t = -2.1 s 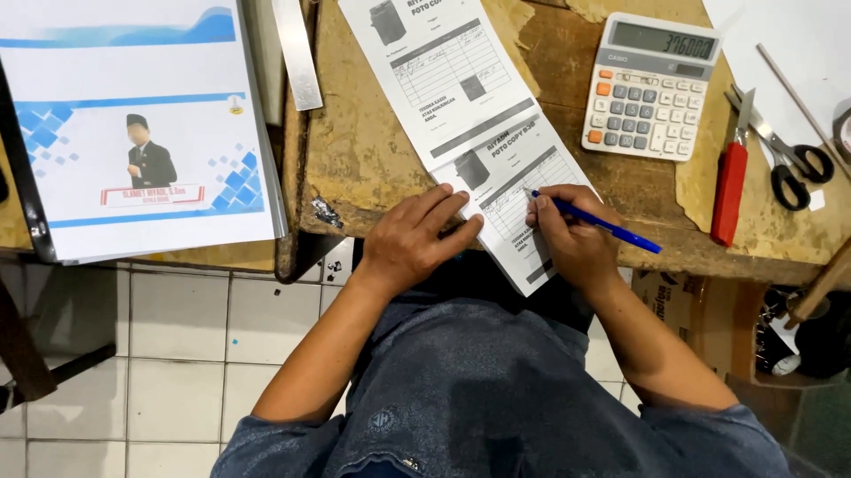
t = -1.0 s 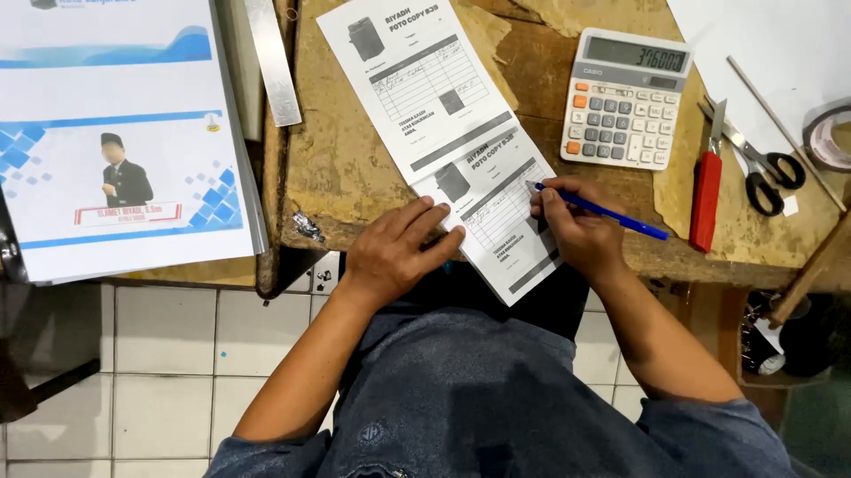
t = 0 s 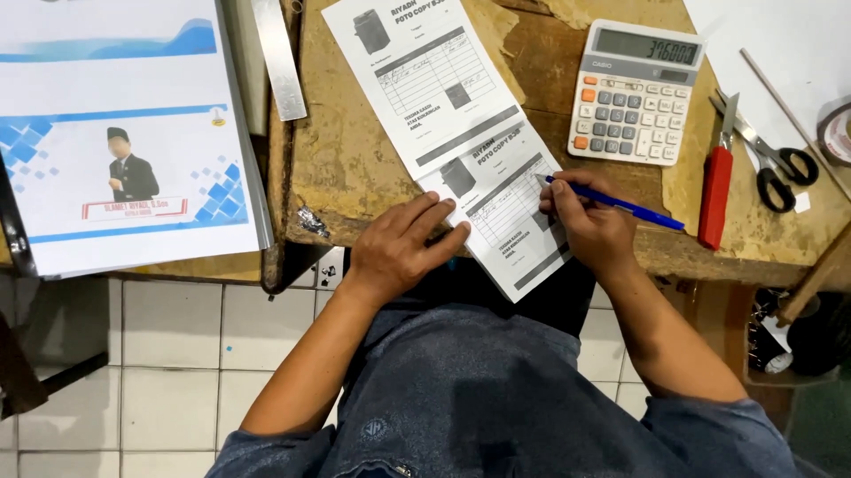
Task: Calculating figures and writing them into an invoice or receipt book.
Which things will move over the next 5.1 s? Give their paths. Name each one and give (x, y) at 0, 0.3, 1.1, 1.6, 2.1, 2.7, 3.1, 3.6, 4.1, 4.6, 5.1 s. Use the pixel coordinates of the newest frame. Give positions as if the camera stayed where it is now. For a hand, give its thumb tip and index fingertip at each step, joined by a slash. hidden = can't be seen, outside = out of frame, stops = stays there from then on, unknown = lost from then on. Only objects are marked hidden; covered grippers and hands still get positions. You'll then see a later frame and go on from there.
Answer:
blue ballpoint pen: (614, 202) (616, 198) (615, 196) (616, 196) (633, 207) (636, 243) (629, 239) stops
right hand: (557, 183)/(555, 178) (564, 178)/(560, 172) (558, 176)/(558, 171) (564, 174)/(562, 170) (581, 178)/(577, 171) (569, 220)/(570, 212) (567, 217)/(567, 212) (563, 216)/(564, 212) (571, 214)/(568, 209) stops

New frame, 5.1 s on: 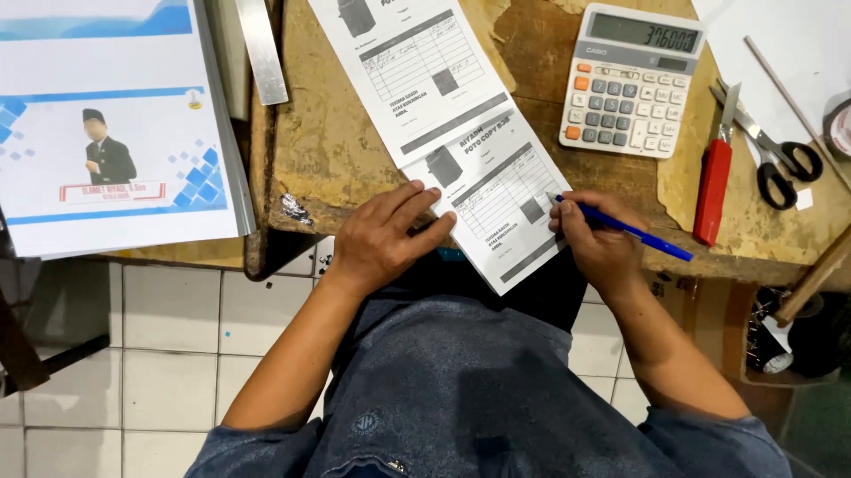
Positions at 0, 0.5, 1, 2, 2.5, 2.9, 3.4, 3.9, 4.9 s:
blue ballpoint pen: (624, 227) (632, 222) (630, 217) (616, 188) (596, 215) (771, 139) outside stops
white receipt pad: (488, 202) (490, 202) (498, 198) (495, 199) (497, 197) (531, 206) (559, 256) (565, 241) (543, 225)
filled-in receipt sheet: (406, 62) (406, 62) (406, 62) (406, 62) (406, 62) (406, 62) (611, 207) (572, 243) (542, 219)
left hand: (438, 224)/(451, 213) (439, 222)/(449, 215) (443, 221)/(453, 214) (445, 219)/(451, 211) (445, 218)/(450, 208) (471, 190)/(457, 135) (544, 255)/(549, 250) (593, 322)/(615, 291) (573, 264)/(554, 261)
right hand: (559, 202)/(558, 197) (576, 196)/(573, 188) (566, 192)/(565, 187) (554, 178)/(555, 177) (541, 202)/(540, 197) (804, 145)/(800, 109) (591, 268)/(631, 199) (601, 306)/(596, 291) (651, 254)/(644, 232)

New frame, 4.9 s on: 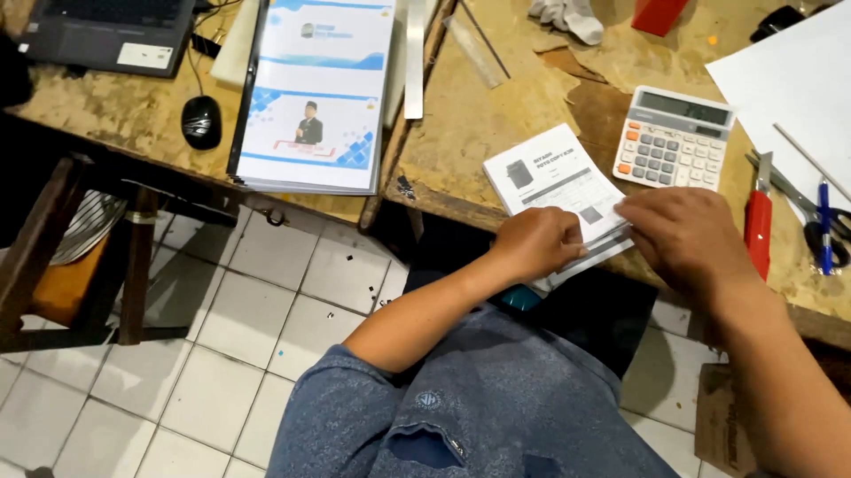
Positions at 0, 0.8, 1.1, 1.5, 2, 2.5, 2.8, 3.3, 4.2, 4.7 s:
white receipt pad: (556, 206) (569, 197) (554, 202) (566, 209) (566, 209) (566, 209) (566, 209) (566, 209) (555, 220) outside
filled-in receipt sheet: (555, 197) (479, 144) (435, 87) (510, 163) (506, 100) (476, 76) (436, 77) (309, 93) (298, 93) (298, 93)
blue and white bound document with clear cover: (314, 90) (314, 90) (314, 90) (314, 90) (317, 88) (324, 93) (329, 99) (326, 98) (292, 98) (292, 98)
left hand: (580, 250)/(566, 251) (429, 141)/(425, 142) (386, 113)/(376, 127) (389, 198)/(372, 149) (354, 189)/(353, 172) (324, 156)/(325, 158) (252, 132)/(247, 130) (303, 162)/(299, 157) (534, 175)/(539, 156) (524, 171)/(524, 128)
right hand: (633, 233)/(624, 211) (560, 202)/(558, 173) (548, 177)/(543, 172) (552, 178)/(566, 164) (556, 129)/(554, 117) (523, 105)/(529, 90) (477, 94)/(485, 78) (334, 105)/(344, 98) (601, 250)/(636, 209) outside

